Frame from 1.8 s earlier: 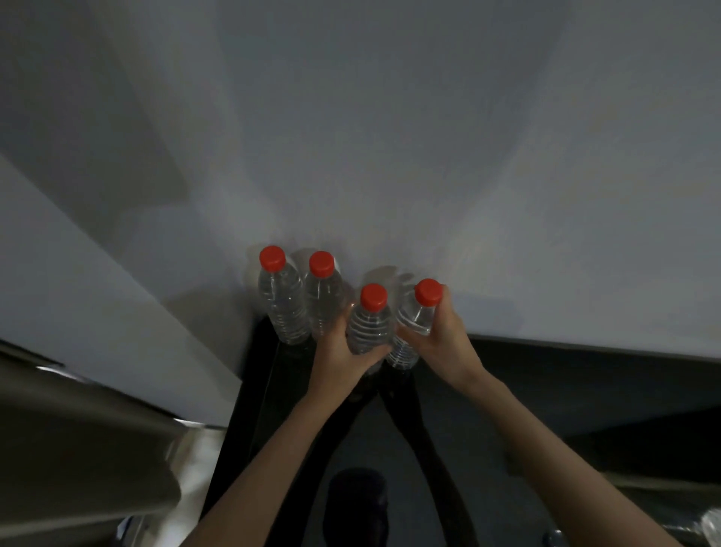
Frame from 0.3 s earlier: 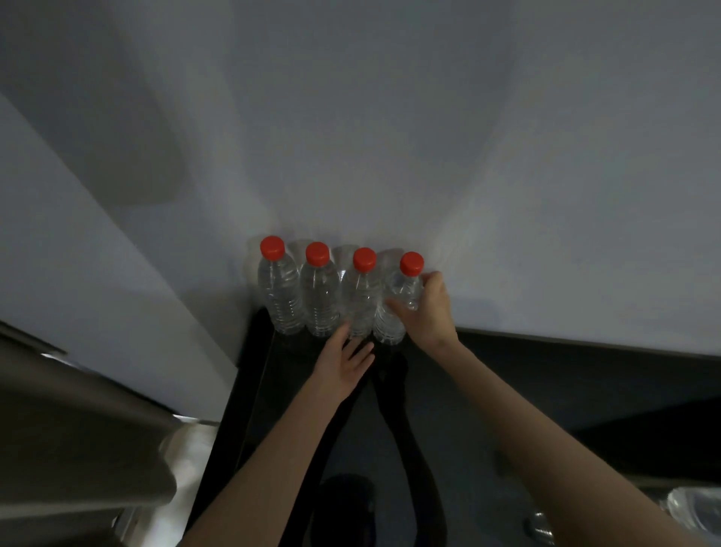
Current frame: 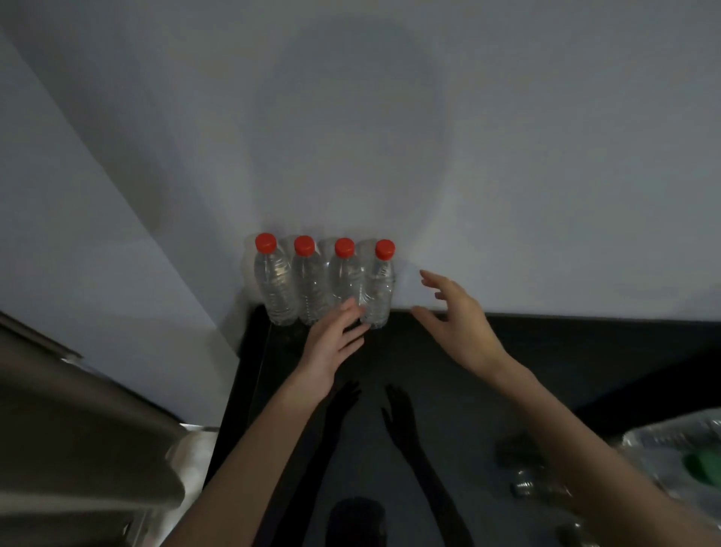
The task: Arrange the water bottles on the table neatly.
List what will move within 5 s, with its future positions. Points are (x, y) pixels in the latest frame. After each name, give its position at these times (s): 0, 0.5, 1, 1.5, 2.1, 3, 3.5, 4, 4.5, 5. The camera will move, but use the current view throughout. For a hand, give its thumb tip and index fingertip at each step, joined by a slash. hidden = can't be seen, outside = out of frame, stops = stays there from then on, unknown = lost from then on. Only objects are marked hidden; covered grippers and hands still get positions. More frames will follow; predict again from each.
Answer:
green-capped water bottle: hidden (719, 539) (719, 520) (653, 480) (547, 486) (370, 459) (368, 454) (295, 350) (260, 314) (264, 307)
green-capped water bottle: hidden (687, 489) (687, 489) (692, 480) (605, 470) (448, 449) (445, 443) (361, 353) (310, 314) (302, 309)
left hand: (360, 306)/(356, 298) (581, 392)/(581, 363) outside/(703, 439) (699, 517)/(651, 461) (591, 512)/(553, 463) (412, 479)/(371, 422) (395, 472)/(365, 421) (312, 357)/(291, 320) (276, 312)/(251, 280) (279, 308)/(262, 268)
right hand: (414, 309)/(424, 269) (703, 425)/(700, 374) outside outside (649, 477)/(653, 452) (453, 454)/(454, 423) (438, 463)/(455, 409) (346, 363)/(359, 311) (292, 317)/(306, 277) (280, 315)/(302, 273)

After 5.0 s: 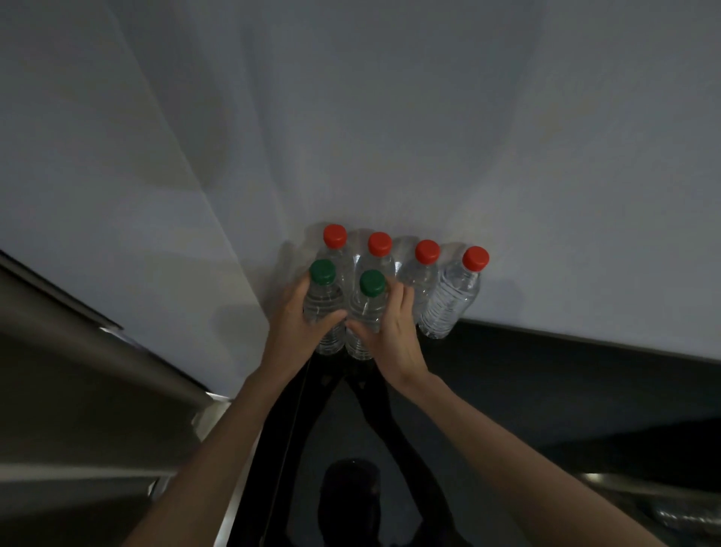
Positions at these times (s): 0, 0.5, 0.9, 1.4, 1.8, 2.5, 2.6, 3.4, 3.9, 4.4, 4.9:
red-capped water bottle: outside outside outside outside outside outside outside outside outside outside (535, 455)
red-capped water bottle: outside outside outside outside outside outside outside outside outside outside (594, 456)
left hand: (345, 313)/(333, 267) (343, 313)/(306, 255) (515, 403)/(502, 327) outside outside outside outside outside/(597, 542) outside outside (570, 491)/(539, 415)
right hand: (346, 322)/(375, 275) (379, 320)/(414, 266) (626, 455)/(632, 387) outside outside outside outside outside outside/(702, 542) outside/(677, 539) (601, 483)/(633, 432)

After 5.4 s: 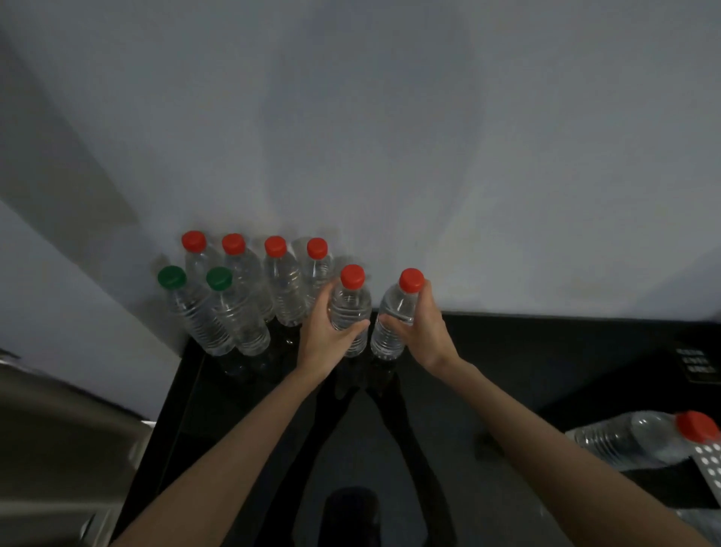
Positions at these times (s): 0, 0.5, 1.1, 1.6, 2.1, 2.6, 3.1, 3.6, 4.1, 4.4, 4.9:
red-capped water bottle: (350, 310) (355, 300) (353, 303) (352, 295) (353, 288) (363, 276) stops
red-capped water bottle: (397, 315) (390, 294) (390, 295) (388, 289) stops
left hand: (371, 324)/(348, 278) (372, 309)/(347, 269) (335, 323)/(339, 330) (344, 307)/(354, 319) (344, 296)/(352, 312) (384, 335)/(383, 319) (645, 518)/(643, 463) outside outside outside outside
right hand: (380, 318)/(401, 289) (371, 294)/(390, 265) (375, 299)/(392, 266) (378, 295)/(400, 262) (377, 295)/(402, 264) (442, 322)/(443, 281) outside outside outside outside outside

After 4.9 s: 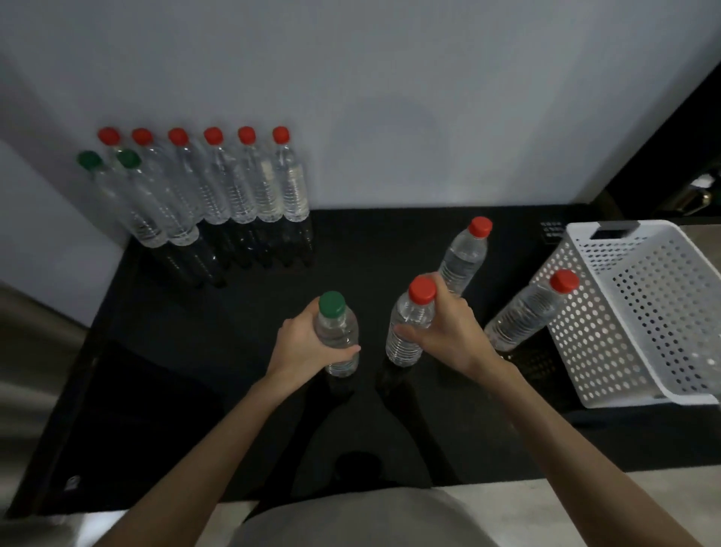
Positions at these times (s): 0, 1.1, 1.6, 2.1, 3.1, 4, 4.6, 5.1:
green-capped water bottle: (337, 334) (196, 210) (196, 206) (209, 216) (192, 196) stops
red-capped water bottle: (410, 321) (240, 210) (242, 211) (239, 210) (229, 198) stops
red-capped water bottle: (463, 258) (463, 258) (463, 258) (463, 258) (463, 258) (463, 258) (461, 263) (437, 263)
red-capped water bottle: (530, 311) (530, 311) (530, 311) (530, 311) (530, 311) (530, 311) (537, 306) (511, 284)
left hand: (359, 353)/(341, 312) (212, 218)/(197, 197) (206, 217)/(192, 194) (197, 228)/(218, 240) (195, 213)/(207, 220) (421, 230)/(411, 189) (488, 273)/(473, 235) (462, 270)/(447, 236)
right hand: (397, 328)/(413, 291) (211, 201)/(220, 173) (214, 206)/(221, 175) (207, 206)/(230, 177) (206, 196)/(228, 174) (481, 232)/(488, 200) (526, 308)/(545, 265) (496, 288)/(519, 236)

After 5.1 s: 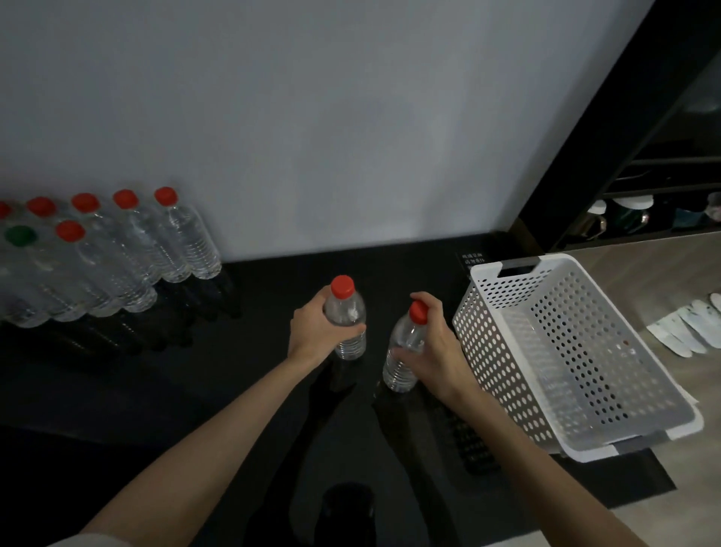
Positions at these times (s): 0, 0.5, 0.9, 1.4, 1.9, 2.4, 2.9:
red-capped water bottle: (346, 318) (204, 304) (164, 294) (168, 283) (191, 292) (186, 275) (182, 270)
red-capped water bottle: (406, 346) (238, 308) (160, 282) (152, 259) (169, 266) (172, 252) (167, 254)
left hand: (364, 328)/(347, 293) (211, 310)/(186, 280) (159, 293)/(136, 271) (155, 281)/(138, 254) (158, 309)/(171, 319) (157, 286)/(174, 298) (148, 282)/(162, 291)
right hand: (395, 349)/(409, 293) (235, 316)/(235, 256) (161, 291)/(162, 234) (145, 266)/(156, 225) (164, 280)/(183, 241) (167, 269)/(191, 235) (170, 267)/(191, 235)

